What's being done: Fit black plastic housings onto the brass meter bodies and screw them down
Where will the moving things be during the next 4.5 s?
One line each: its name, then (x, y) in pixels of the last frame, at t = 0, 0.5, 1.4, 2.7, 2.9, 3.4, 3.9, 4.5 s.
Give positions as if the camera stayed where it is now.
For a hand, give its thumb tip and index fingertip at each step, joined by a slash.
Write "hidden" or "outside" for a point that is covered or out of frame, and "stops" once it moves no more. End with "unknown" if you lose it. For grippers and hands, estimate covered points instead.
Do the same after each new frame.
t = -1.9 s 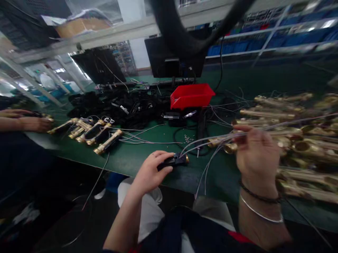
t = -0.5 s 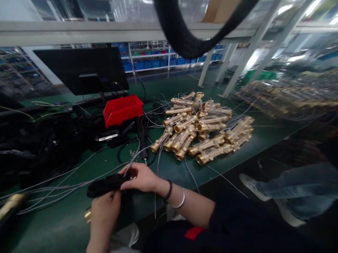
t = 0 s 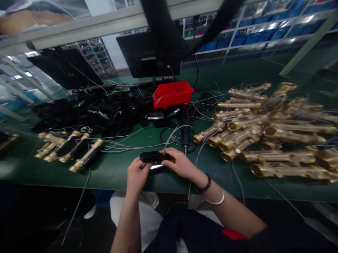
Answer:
black plastic housing: (156, 157) (156, 158) (158, 163) (162, 163) (166, 165) stops
brass meter body with wires: (157, 166) (157, 166) (155, 172) (170, 164) (173, 167) (166, 171) (168, 170) (167, 172)
left hand: (149, 163)/(150, 163) (146, 163)/(150, 154) (146, 166)/(151, 160) (158, 166)/(159, 157) (161, 167)/(163, 159) (163, 168)/(163, 159) (164, 168)/(163, 159) (166, 169)/(162, 159)
right hand: (162, 162)/(159, 154) (163, 159)/(160, 147) (167, 169)/(159, 159) (174, 140)/(171, 141) (177, 144)/(177, 143) (170, 156)/(168, 158) (167, 164)/(167, 162) (154, 150)/(155, 151)

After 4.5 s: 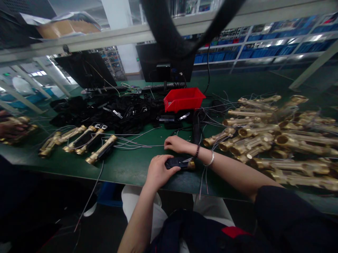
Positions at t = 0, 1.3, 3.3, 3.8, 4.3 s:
black electric screwdriver: (196, 128) (259, 76) hidden hidden (200, 125)
right hand: (166, 148)/(165, 150) (220, 99)/(227, 81) unknown

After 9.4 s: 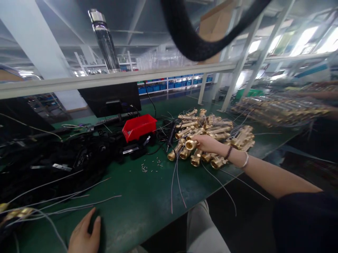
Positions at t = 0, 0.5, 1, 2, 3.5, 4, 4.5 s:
brass meter body with wires: (195, 143) (168, 167) (138, 209) (133, 217) (144, 193) (142, 198) (142, 198)
left hand: (97, 215)/(96, 208) (117, 215)/(120, 211) (131, 215)/(133, 212) (127, 223)/(131, 211) (147, 200)/(145, 187) (123, 196)/(124, 182) (100, 185)/(95, 178)
right hand: (196, 145)/(193, 145) (164, 165)/(166, 159) (139, 204)/(140, 197) (131, 204)/(125, 196) (159, 158)/(157, 157) unknown

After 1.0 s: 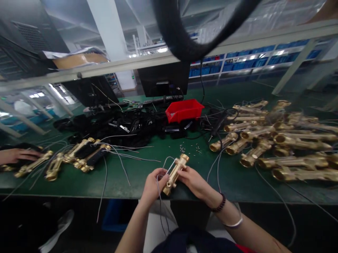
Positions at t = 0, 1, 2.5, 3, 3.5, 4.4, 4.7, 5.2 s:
brass meter body with wires: (175, 174) (178, 176) (185, 164) (183, 167) stops
black plastic housing: hidden hidden hidden hidden (144, 143) (166, 164) (171, 165) (175, 171)
left hand: (169, 176)/(169, 175) (172, 177)/(175, 171) (185, 171)/(183, 161) (163, 161)/(164, 151) (147, 147)/(143, 141) (162, 161)/(170, 158) (171, 164)/(173, 159) (174, 168)/(179, 167)
right hand: (177, 171)/(177, 167) (175, 167)/(169, 160) (208, 140)/(204, 138) unknown

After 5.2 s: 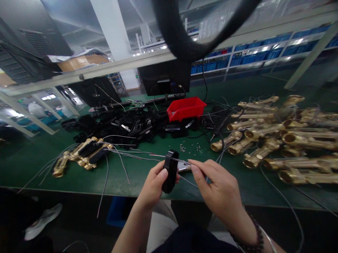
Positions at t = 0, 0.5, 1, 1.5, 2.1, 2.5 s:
left hand: (168, 168)/(175, 167) (168, 168)/(176, 168) (168, 169)/(177, 167) (167, 168)/(177, 171) stops

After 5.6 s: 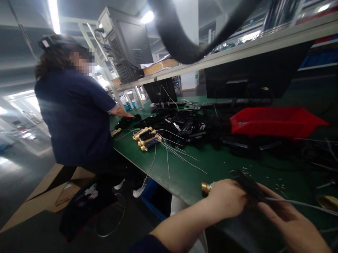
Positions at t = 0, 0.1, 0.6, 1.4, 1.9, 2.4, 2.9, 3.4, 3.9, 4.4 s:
brass meter body with wires: (212, 190) (212, 190) (212, 190) (212, 190) (212, 190) (226, 194) (227, 194) (225, 193) (251, 201) (252, 201)
black plastic housing: (248, 186) (244, 185) (236, 182) (228, 178) (230, 184) (229, 186) (228, 189) (226, 188) (234, 191) (234, 192)
left hand: (249, 197)/(250, 197) (247, 195)/(248, 195) (227, 185)/(233, 188) (215, 177)/(217, 165) (215, 180)/(222, 177) (212, 183)/(226, 179) (214, 179)/(219, 176) (213, 179)/(222, 176) (226, 192)/(229, 182) (227, 191)/(230, 183)
right hand: (256, 200)/(256, 185) (255, 198)/(254, 184) (247, 191)/(238, 180) (241, 184)/(243, 175) (246, 193)/(242, 184) (242, 201)/(240, 194) (244, 203)/(237, 197) (243, 202)/(234, 196) (285, 191)/(271, 183) (256, 186)/(253, 188)

